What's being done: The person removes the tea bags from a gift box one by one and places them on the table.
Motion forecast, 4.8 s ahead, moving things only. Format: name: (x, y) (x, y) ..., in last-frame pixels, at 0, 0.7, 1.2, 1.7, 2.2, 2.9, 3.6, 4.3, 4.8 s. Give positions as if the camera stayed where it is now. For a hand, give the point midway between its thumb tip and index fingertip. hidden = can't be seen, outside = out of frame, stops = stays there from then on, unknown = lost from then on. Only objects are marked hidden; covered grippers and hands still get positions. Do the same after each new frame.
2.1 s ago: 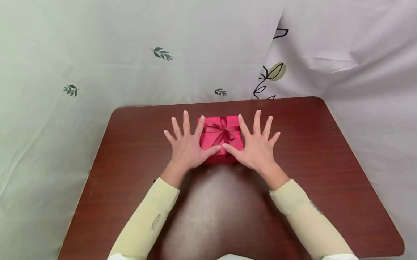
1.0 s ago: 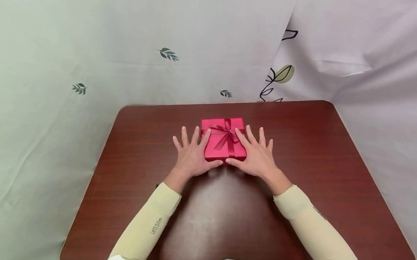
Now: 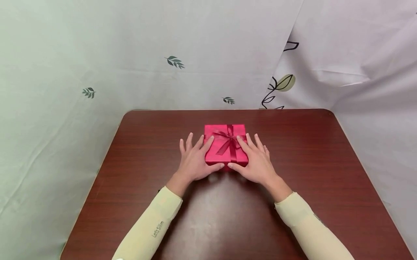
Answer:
red gift box lid with ribbon bow: (225, 143) (227, 142) (226, 139) (217, 137) (202, 137) (180, 140) (160, 144) (154, 149) (156, 151)
left hand: (214, 151) (216, 149) (214, 147) (205, 145) (191, 145) (170, 149) (150, 154) (145, 159) (147, 159)

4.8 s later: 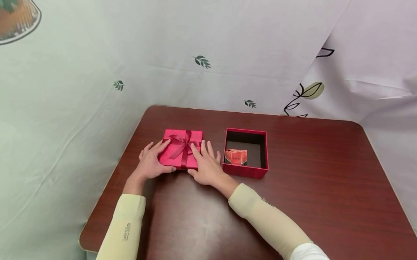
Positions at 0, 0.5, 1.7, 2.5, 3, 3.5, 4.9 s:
red gift box lid with ribbon bow: (181, 148) (185, 149) (189, 152) stops
left hand: (168, 155) (171, 156) (174, 153) (195, 150) (211, 146) (224, 149) (231, 154)

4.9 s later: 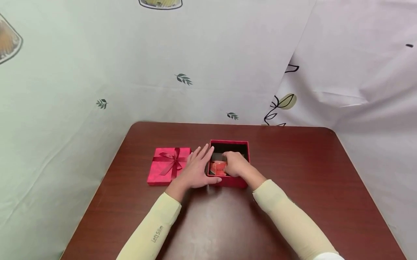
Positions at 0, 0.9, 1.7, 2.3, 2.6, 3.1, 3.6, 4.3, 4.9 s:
red-orange tea bag packet: (219, 169) (221, 166) (228, 159) (245, 152) (251, 151) (261, 150) (265, 151) (262, 157) (262, 158)
right hand: (220, 163) (221, 162) (229, 153) (248, 145) (255, 144) (266, 145) (268, 147) (266, 153) (267, 157)

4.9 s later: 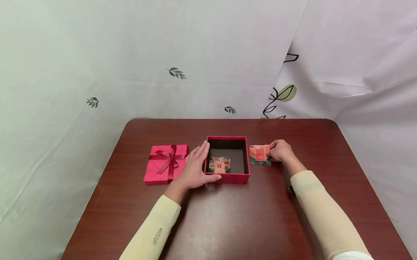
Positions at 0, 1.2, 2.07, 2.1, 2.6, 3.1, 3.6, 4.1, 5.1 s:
right hand: (267, 152) (253, 139) (228, 153) (228, 154) (224, 160) (224, 162) (222, 163) (220, 161) (219, 159)

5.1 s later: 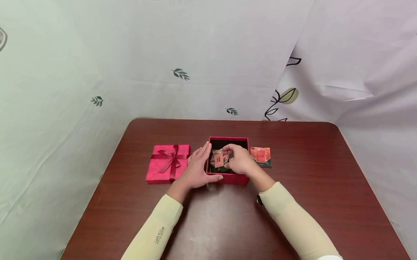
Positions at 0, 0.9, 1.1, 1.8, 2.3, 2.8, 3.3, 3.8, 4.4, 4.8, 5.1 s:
pink and dark patterned tea bag packet: (220, 160) (231, 153) (235, 153) (250, 152) (261, 152) (273, 153) (283, 155) (287, 156) stops
right hand: (221, 159) (234, 153) (237, 152) (254, 151) (266, 152) (278, 153) (288, 155) (292, 156) stops

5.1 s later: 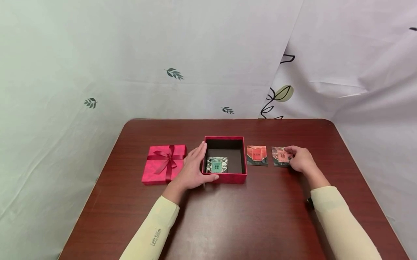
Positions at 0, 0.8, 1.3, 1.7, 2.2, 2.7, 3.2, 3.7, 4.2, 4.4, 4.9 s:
right hand: (289, 156) (282, 145) (265, 141) (249, 143) (234, 151) (225, 160) (220, 163) (218, 163) (215, 164) (213, 164) (213, 160)

